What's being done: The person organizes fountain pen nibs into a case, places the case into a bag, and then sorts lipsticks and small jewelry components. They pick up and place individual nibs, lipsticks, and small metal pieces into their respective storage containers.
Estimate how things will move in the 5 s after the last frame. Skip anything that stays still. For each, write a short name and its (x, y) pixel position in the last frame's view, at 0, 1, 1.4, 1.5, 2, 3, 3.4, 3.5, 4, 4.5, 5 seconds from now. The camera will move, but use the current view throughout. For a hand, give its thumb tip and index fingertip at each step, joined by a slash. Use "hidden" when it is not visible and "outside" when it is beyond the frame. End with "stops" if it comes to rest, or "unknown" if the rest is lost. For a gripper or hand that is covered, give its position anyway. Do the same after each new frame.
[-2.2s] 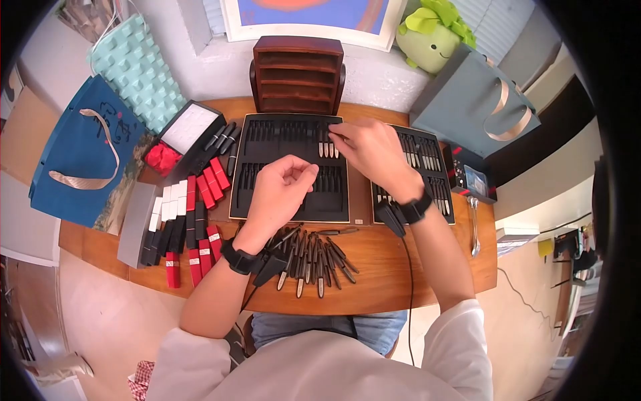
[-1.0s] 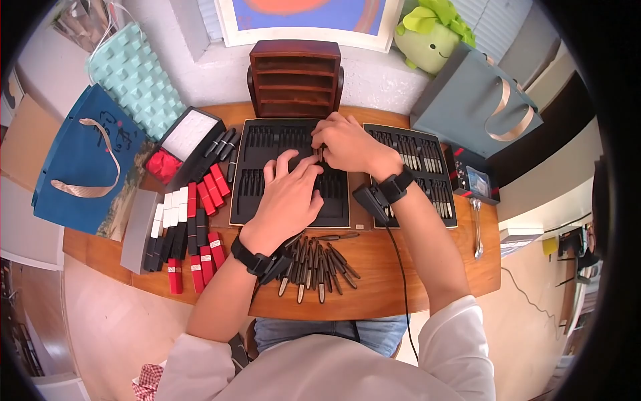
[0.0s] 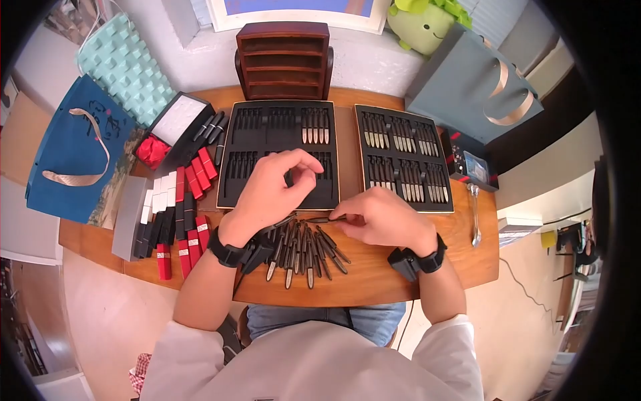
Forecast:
dark pen-shaped nib holder with pale tip: (327, 220) (346, 172) (345, 170) (345, 170) (342, 169) (345, 173) (331, 163) (311, 141) (293, 125) stops
left hand: (309, 173)/(316, 170) (320, 179)/(327, 164) (318, 178)/(324, 162) (318, 178)/(324, 162) (315, 178)/(324, 162) (312, 164)/(320, 169) (301, 158)/(298, 155) (296, 157)/(292, 151) (291, 162)/(289, 147) (293, 166)/(294, 143) (292, 160)/(294, 141)
right hand: (345, 224)/(340, 218) (364, 182)/(360, 164) (367, 181)/(362, 163) (367, 180)/(362, 163) (367, 178)/(360, 162) (364, 187)/(351, 169) (328, 165)/(322, 152) (317, 146)/(311, 133) (299, 127)/(293, 117) (306, 131)/(294, 128) (318, 141)/(305, 133)

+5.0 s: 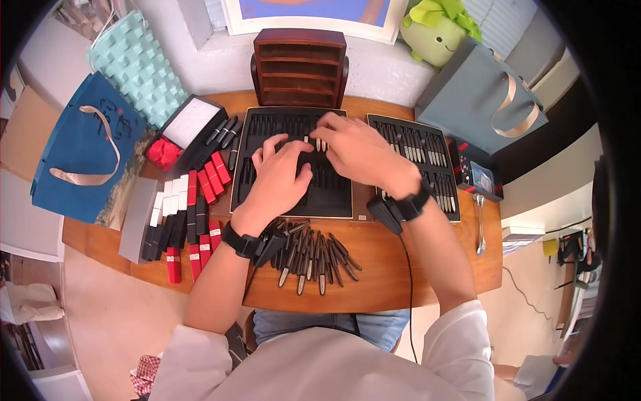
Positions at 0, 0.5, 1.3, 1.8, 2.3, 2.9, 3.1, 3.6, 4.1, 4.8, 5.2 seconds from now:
dark pen-shaped nib holder with pale tip: (340, 245) (348, 246) (366, 188) (364, 188) (366, 186) (326, 136) (310, 128) (306, 139) (304, 140) (307, 133) (307, 133)
dark pen-shaped nib holder with pale tip: (352, 260) (352, 260) (352, 260) (352, 260) (352, 260) (352, 260) (352, 260) (352, 260) (352, 260) (340, 260) (363, 230)
left hand: (306, 168)/(309, 149) (322, 173)/(331, 165) (344, 195)/(349, 181) (341, 196)/(347, 181) (338, 190)/(343, 181) (287, 159)/(295, 144) (287, 162)/(298, 150) (281, 157)/(294, 148) (296, 168)/(299, 151) (309, 171)/(319, 159) (318, 180)/(325, 172)
right hand: (333, 150)/(320, 142) (356, 255)/(365, 246) (379, 195)/(378, 183) (379, 196)/(377, 185) (376, 197)/(372, 181) (319, 138)/(315, 128) (309, 129)/(307, 122) (313, 141)/(304, 133) (316, 137)/(306, 136) (348, 268)/(364, 255) (370, 239)/(375, 233)

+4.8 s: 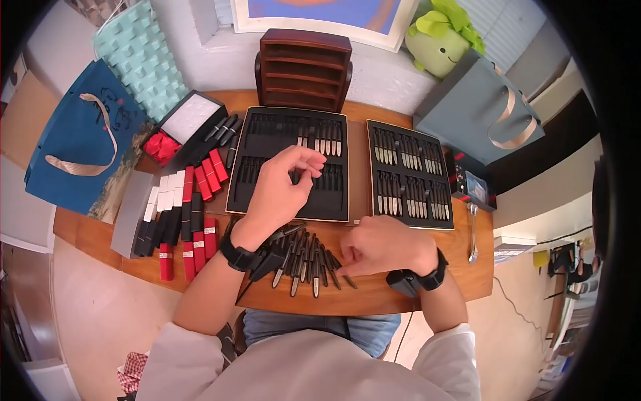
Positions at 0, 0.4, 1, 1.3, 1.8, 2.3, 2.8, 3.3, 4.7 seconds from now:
dark pen-shaped nib holder with pale tip: (335, 263) (358, 234) (353, 197) (350, 194) (350, 188) (346, 174) (303, 130) (300, 143) (296, 134)
left hand: (308, 173)/(319, 161) (317, 183)/(324, 175) (342, 202)/(347, 184) (339, 199)/(345, 181) (334, 189)/(340, 180) (308, 173)/(317, 159) (276, 162)/(291, 150) (283, 163)/(290, 146) (305, 173)/(320, 166)
right hand: (343, 271)/(359, 259) (366, 243)/(371, 238) (365, 208)/(363, 191) (370, 207)/(367, 188) (369, 206)/(366, 187) (351, 183)/(348, 171) (303, 127)/(304, 123) (302, 147)/(300, 138) (322, 237)/(318, 230)

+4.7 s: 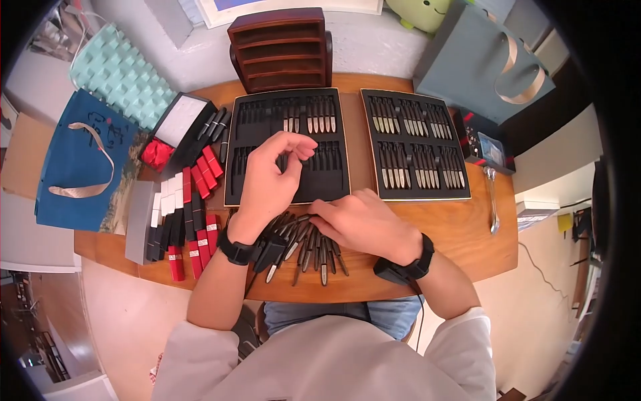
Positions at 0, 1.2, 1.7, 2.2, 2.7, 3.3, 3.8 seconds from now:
dark pen-shaped nib holder with pale tip: (303, 219) (359, 168) (357, 163) (346, 162) (334, 166) (318, 158) (276, 106)
left hand: (296, 156)/(310, 146) (336, 185)/(346, 166) (332, 174)/(336, 155) (322, 169)/(321, 151) (309, 157)/(302, 141) (289, 144)/(291, 130) (276, 141)/(271, 128)
right hand: (323, 221)/(319, 214) (376, 163)/(367, 148) (376, 162)/(368, 150) (374, 166)/(367, 154) (356, 181)/(351, 172) (331, 162)/(326, 146) (281, 95)/(281, 87)

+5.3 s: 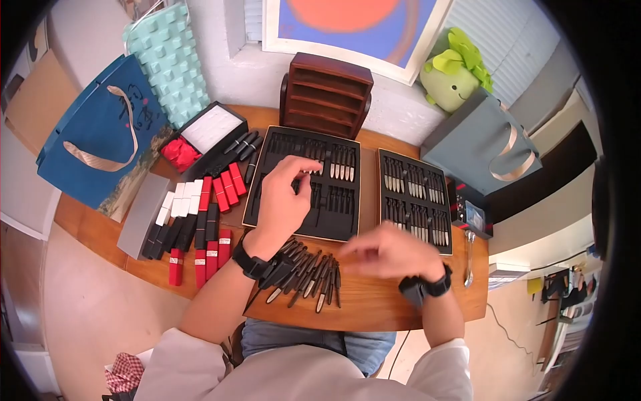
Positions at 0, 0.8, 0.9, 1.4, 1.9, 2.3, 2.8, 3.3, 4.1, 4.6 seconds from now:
dark pen-shaped nib holder with pale tip: (324, 294) (361, 252) (363, 237) (373, 222) (373, 223) (372, 224) (371, 228) (372, 226) (305, 159) (302, 160)
left hand: (307, 179)/(317, 166) (336, 208)/(344, 191) (348, 214)/(353, 192) (356, 221)/(361, 206) (349, 212)/(354, 193) (350, 215)/(355, 193) (345, 213)/(344, 189) (348, 209)/(352, 195) (311, 192)/(300, 175) (305, 188)/(295, 167)
right hand: (349, 266)/(344, 254) (365, 261)/(362, 240) (369, 251)/(367, 228) (379, 230)/(378, 212) (378, 230)/(376, 213) (377, 232)/(375, 215) (374, 233)/(372, 216) (368, 230)/(366, 214) (303, 151)/(303, 143) (308, 154)/(304, 146)

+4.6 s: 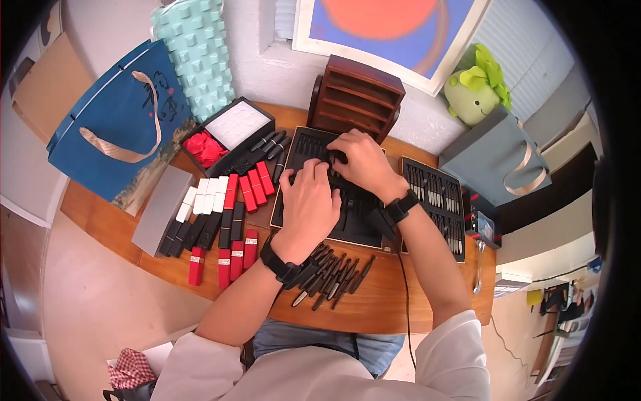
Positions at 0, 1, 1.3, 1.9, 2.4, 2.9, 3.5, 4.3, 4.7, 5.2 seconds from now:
dark pen-shaped nib holder with pale tip: (362, 275) (362, 275) (362, 276) (389, 224) (394, 223) (398, 232) (384, 201) (320, 149) (319, 153) (318, 155)
left hand: (335, 192)/(326, 170) (331, 196)/(329, 174) (335, 190)/(331, 169) (380, 230)/(388, 220) (379, 225)/(386, 212) (391, 239)/(394, 237) (375, 218)/(375, 211) (327, 186)/(321, 166) (332, 191)/(323, 169) (333, 193)/(322, 169)
right hand: (337, 158)/(333, 150) (363, 180)/(348, 170) (383, 276)/(378, 270) (403, 234)/(404, 222) (406, 234)/(407, 222) (411, 223)/(405, 207) (399, 203)/(397, 183) (325, 141)/(325, 133) (322, 145)/(325, 138) (329, 150)/(330, 149)

